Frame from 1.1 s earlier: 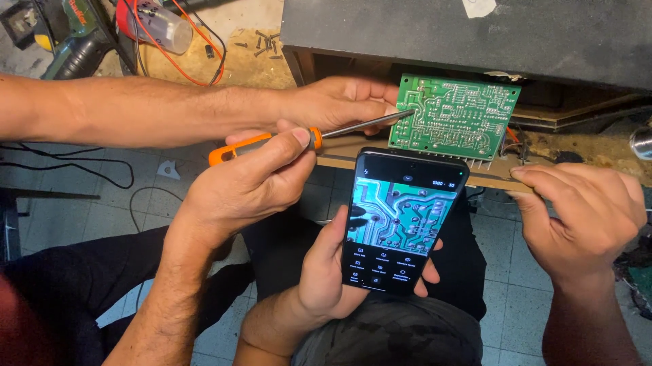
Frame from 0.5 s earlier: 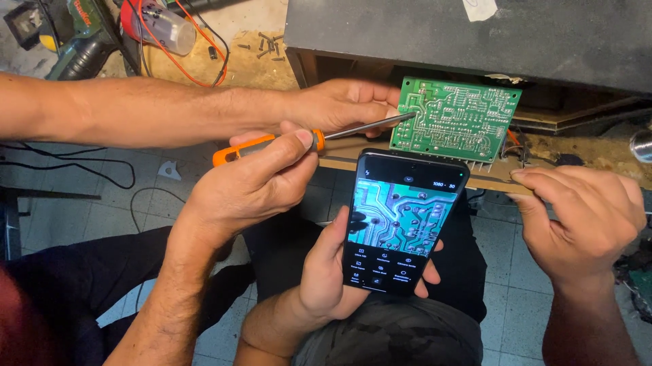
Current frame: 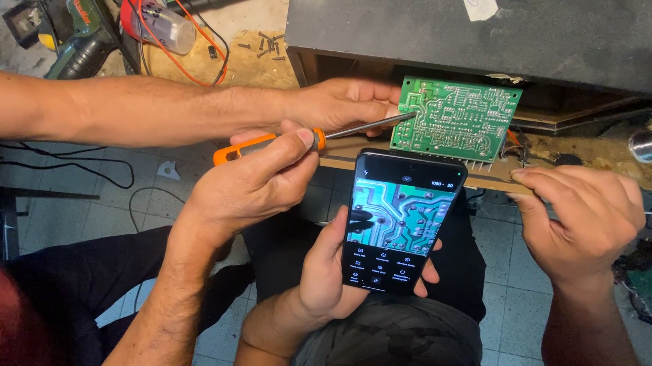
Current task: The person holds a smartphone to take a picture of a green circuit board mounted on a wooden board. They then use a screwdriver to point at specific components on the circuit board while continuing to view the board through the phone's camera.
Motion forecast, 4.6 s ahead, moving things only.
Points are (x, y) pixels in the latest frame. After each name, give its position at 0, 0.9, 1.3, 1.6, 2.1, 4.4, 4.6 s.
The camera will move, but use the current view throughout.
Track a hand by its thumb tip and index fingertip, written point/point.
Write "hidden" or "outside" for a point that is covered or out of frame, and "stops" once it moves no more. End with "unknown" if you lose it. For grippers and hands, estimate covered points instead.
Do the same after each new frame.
black smartphone: (401, 223) (404, 225) (406, 260) (408, 279) (379, 299) hidden hidden
wooden panel with green circuit board: (433, 156) (432, 154) (430, 160) (429, 161) (441, 165) (420, 129) (419, 136)
left hand: (346, 207)/(426, 215) (333, 212)/(426, 233) (419, 354)/(411, 248) (402, 328)/(409, 268) (338, 308)/(393, 273) unknown
right hand: (512, 179)/(518, 177) (511, 182)/(518, 177) (506, 174)/(511, 172) (507, 169)/(512, 174) (509, 171)/(515, 172) (481, 141)/(500, 135) (478, 156)/(502, 139)

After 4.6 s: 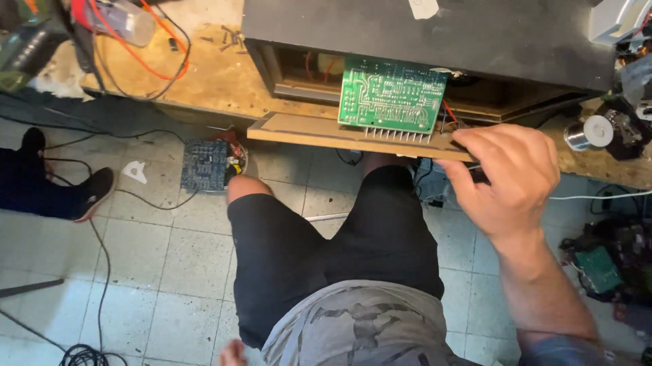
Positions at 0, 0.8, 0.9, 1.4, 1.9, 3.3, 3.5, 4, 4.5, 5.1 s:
wooden panel with green circuit board: (382, 134) (404, 136) (404, 139) (401, 148) (401, 160) (399, 151) (399, 144) (398, 157) (399, 150) (387, 148)
left hand: (222, 334)/(227, 336) (271, 116)/(285, 102) (279, 113)/(286, 101) (276, 118)/(285, 105) (269, 107)/(276, 96) (295, 116)/(287, 114) (295, 115)/(286, 117) (303, 132)/(288, 129) (285, 120)/(292, 121) (275, 115)/(281, 107)
right hand: (436, 152)/(457, 137) (492, 149)/(548, 140) (544, 162)/(568, 142) (502, 157)/(517, 147) (529, 190)/(522, 176) (483, 160)/(497, 158) (486, 145)/(513, 146) (491, 162)/(501, 151) (483, 152)/(484, 150) (491, 143)/(490, 137)

